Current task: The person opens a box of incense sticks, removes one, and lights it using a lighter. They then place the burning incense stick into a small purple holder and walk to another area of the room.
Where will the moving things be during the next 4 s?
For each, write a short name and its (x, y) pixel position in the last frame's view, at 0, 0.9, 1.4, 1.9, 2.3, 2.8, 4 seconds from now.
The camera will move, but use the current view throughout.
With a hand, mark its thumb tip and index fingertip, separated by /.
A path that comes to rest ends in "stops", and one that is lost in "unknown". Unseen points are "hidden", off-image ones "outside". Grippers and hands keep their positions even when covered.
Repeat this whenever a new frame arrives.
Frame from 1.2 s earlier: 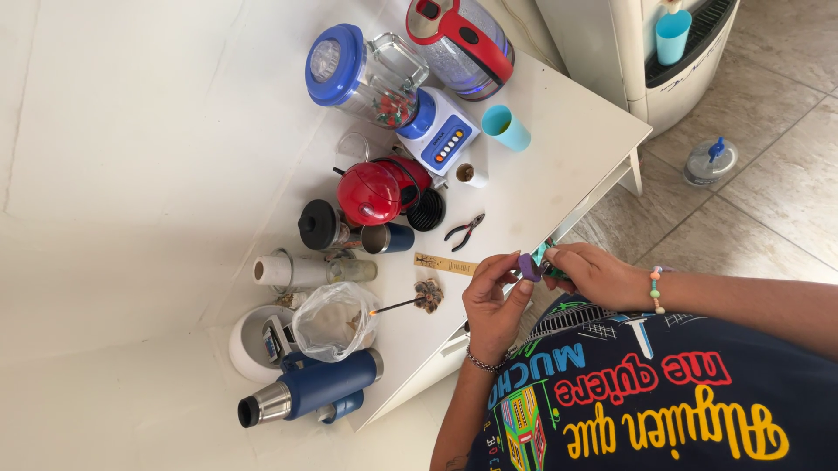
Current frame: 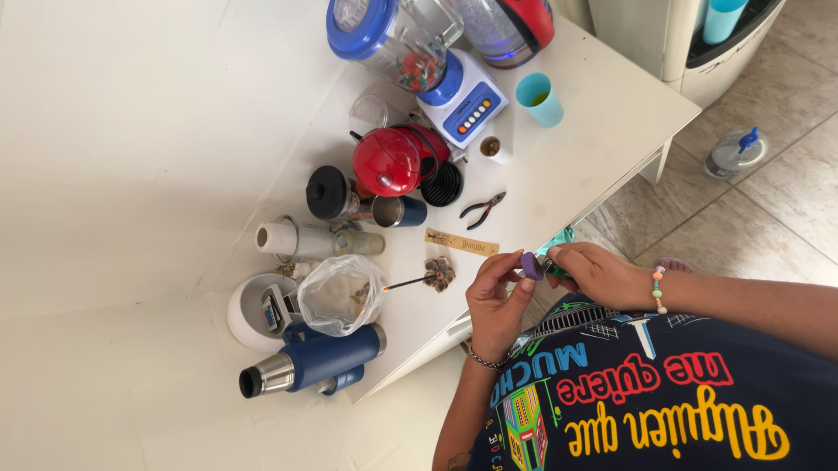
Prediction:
small purple incense holder: (532, 267) (480, 268) (479, 266) (563, 242) outside outside hidden
green lighter: (558, 271) (521, 241) (540, 202) (537, 202) (537, 202) hidden hidden
left hand: (534, 279)/(519, 254) (477, 278)/(471, 257) (468, 275)/(475, 262) (551, 254)/(568, 242) outside outside unknown
right hand: (551, 249)/(552, 285) (523, 232)/(530, 253) (551, 201)/(540, 196) (614, 251)/(602, 218) outside unknown

